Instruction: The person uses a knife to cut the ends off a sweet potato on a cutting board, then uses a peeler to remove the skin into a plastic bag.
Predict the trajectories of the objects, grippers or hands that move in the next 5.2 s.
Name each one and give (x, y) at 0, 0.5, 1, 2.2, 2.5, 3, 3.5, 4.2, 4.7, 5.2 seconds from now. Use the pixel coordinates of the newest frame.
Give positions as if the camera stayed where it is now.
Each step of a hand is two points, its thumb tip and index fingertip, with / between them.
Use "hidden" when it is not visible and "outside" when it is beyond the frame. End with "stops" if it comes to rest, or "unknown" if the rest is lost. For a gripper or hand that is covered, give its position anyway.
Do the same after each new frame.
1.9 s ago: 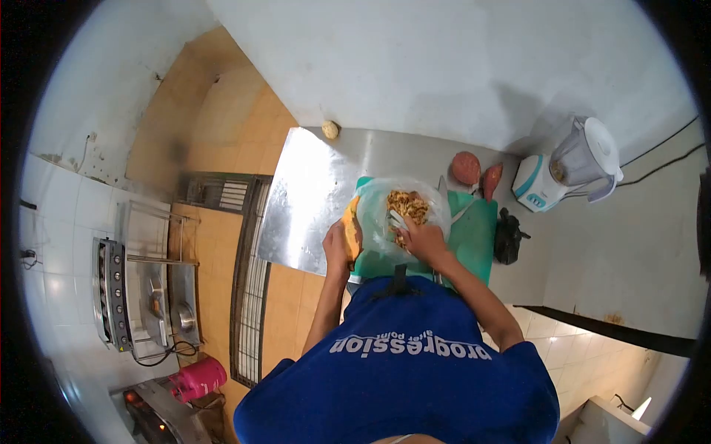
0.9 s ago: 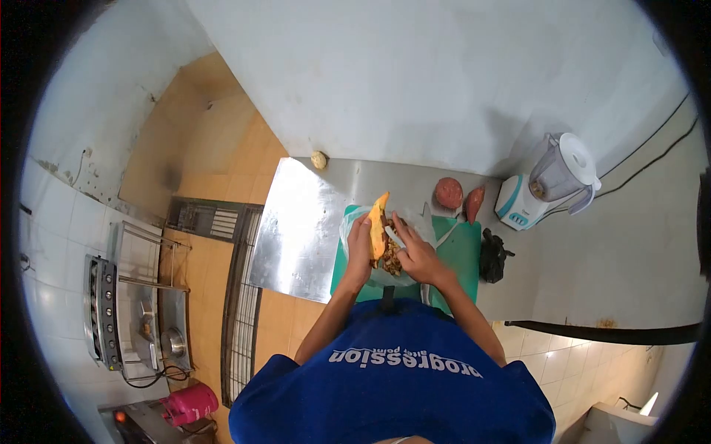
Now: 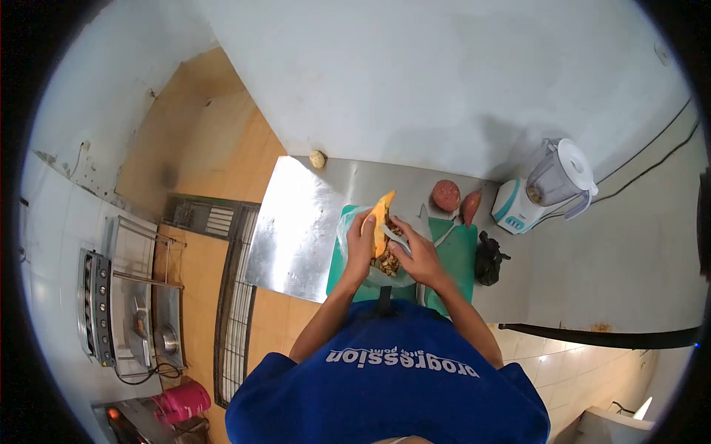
partly peeled orange sweet potato: (381, 223) (378, 219) (378, 215) (376, 204) (381, 203) (380, 202) (374, 200) (371, 200) (373, 198) (360, 197)
white vegetable peeler: (394, 234) (389, 229) (387, 226) (392, 233) (393, 221) (394, 218) (393, 216) (387, 235) (392, 230) (393, 244)
left hand: (370, 215)/(377, 210) (369, 211)/(373, 206) (370, 212)/(372, 204) (364, 199)/(370, 193) (372, 197)/(376, 190) (368, 195)/(376, 188) (364, 192)/(368, 186) (355, 194)/(371, 188) (363, 191)/(376, 193) (347, 182)/(360, 185)
right hand: (394, 242)/(395, 217) (392, 236)/(392, 213) (393, 234)/(394, 211) (397, 242)/(399, 222) (397, 227)/(399, 205) (398, 226)/(400, 205) (398, 227)/(398, 204) (392, 242)/(393, 215) (397, 236)/(398, 211) (397, 252)/(400, 229)

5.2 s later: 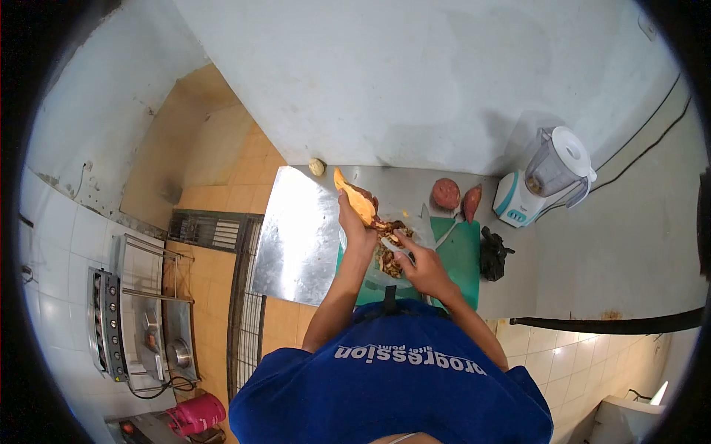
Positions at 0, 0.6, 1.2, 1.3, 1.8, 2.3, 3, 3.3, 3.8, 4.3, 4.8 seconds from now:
partly peeled orange sweet potato: (358, 201) (356, 199) (363, 208) (373, 219) (375, 231) (375, 230) (371, 206) (370, 198) (369, 196) stops
white vegetable peeler: (393, 244) (393, 242) (402, 236) (408, 248) (409, 248) (415, 246) (396, 241) (394, 230) (396, 231) (394, 244) (394, 228)
left hand: (343, 187)/(357, 189) (356, 186)/(356, 189) (364, 196)/(362, 197) (378, 210)/(376, 208) (377, 221)/(377, 220) (376, 220)/(378, 221) (360, 192)/(370, 195) (366, 188)/(369, 189) (359, 181)/(364, 183) (355, 175)/(363, 179) (361, 179)/(367, 180)
right hand: (397, 252)/(399, 229) (398, 249)/(398, 227) (406, 242)/(410, 222) (407, 252)/(413, 244) (411, 253)/(414, 251) (420, 246)/(413, 239) (403, 251)/(397, 225) (401, 242)/(395, 215) (403, 241)/(398, 217) (404, 249)/(397, 227) (401, 240)/(397, 217)

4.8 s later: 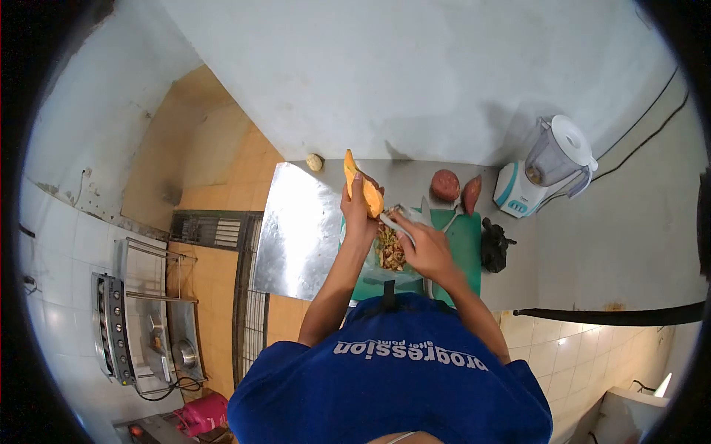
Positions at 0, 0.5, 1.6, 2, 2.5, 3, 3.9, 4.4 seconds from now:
partly peeled orange sweet potato: (364, 188) (366, 199) (365, 192) (369, 194) (373, 193) (373, 193) (383, 192) (372, 188)
left hand: (358, 173)/(364, 175) (353, 183)/(365, 188) (353, 177)/(364, 181) (358, 176)/(367, 180) (361, 174)/(373, 180) (360, 173)/(372, 179) (390, 192)/(394, 187) (354, 172)/(368, 174)

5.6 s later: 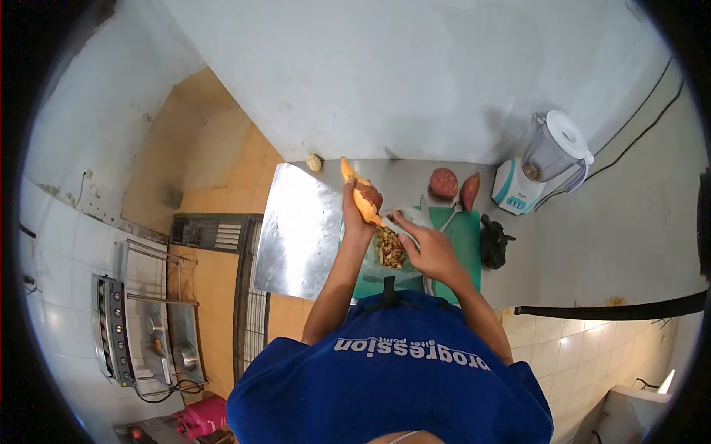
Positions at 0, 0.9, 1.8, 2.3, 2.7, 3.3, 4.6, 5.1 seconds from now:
right hand: (403, 236)/(395, 211) (397, 237)/(389, 213) (399, 243)/(390, 221) (401, 247)/(393, 227) (399, 244)/(391, 226) (402, 240)/(394, 222) (394, 235)/(385, 213) (401, 242)/(391, 219)

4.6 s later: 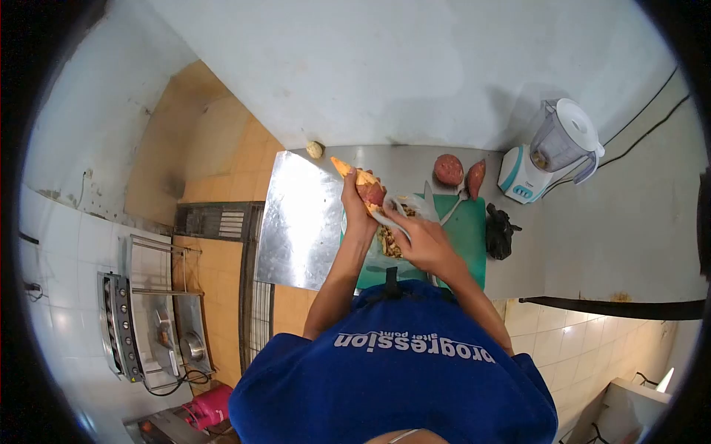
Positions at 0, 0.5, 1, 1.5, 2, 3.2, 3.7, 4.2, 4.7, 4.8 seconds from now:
partly peeled orange sweet potato: (364, 186) (354, 187) (357, 185) (347, 189) (353, 189) (346, 185) (354, 185) (348, 185) (359, 183) (355, 185)
white vegetable peeler: (387, 218) (393, 225) (382, 210) (391, 227) (384, 215) (393, 231) (383, 216) (393, 232) (386, 219) (391, 224)
left hand: (351, 168)/(362, 170) (341, 165)/(352, 166) (344, 164)/(355, 166) (330, 167)/(343, 164) (333, 170)/(350, 167) (324, 165)/(341, 161) (331, 169)/(349, 165) (324, 167)/(341, 162) (349, 163)/(356, 163) (346, 163)/(350, 164)
right hand: (397, 228)/(388, 204) (404, 234)/(394, 210) (392, 221)/(382, 195) (401, 238)/(391, 217) (392, 226)/(383, 204) (403, 242)/(391, 223) (396, 224)/(385, 197) (403, 240)/(390, 220) (396, 230)/(385, 205) (404, 231)/(392, 207)

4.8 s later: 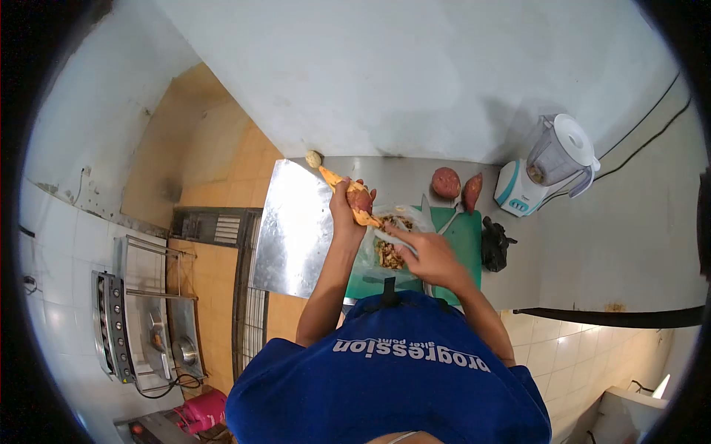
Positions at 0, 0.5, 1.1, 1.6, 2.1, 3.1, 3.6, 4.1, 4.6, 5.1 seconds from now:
partly peeled orange sweet potato: (353, 196) (361, 191) (351, 208) (369, 235) (372, 235) (370, 232) (372, 238) (372, 242) (377, 244) (366, 236)
white vegetable peeler: (389, 236) (387, 228) (403, 245) (414, 248) (412, 250) (410, 248) (411, 258) (411, 258) (411, 258) (409, 247)
left hand: (345, 174)/(349, 175) (356, 175)/(357, 175) (347, 189)/(348, 190) (370, 219)/(370, 220) (368, 214)/(375, 218) (365, 212)/(373, 215) (370, 219)/(373, 225) (370, 223)/(374, 231) (373, 221)/(384, 223) (357, 214)/(366, 217)
right hand: (401, 244)/(390, 220) (397, 239)/(387, 218) (409, 249)/(409, 225) (421, 255)/(427, 250) (420, 259)/(422, 250) (412, 258)/(411, 234) (393, 192)/(391, 184) (398, 188)/(400, 185) (409, 239)/(405, 229) (420, 258)/(412, 233)

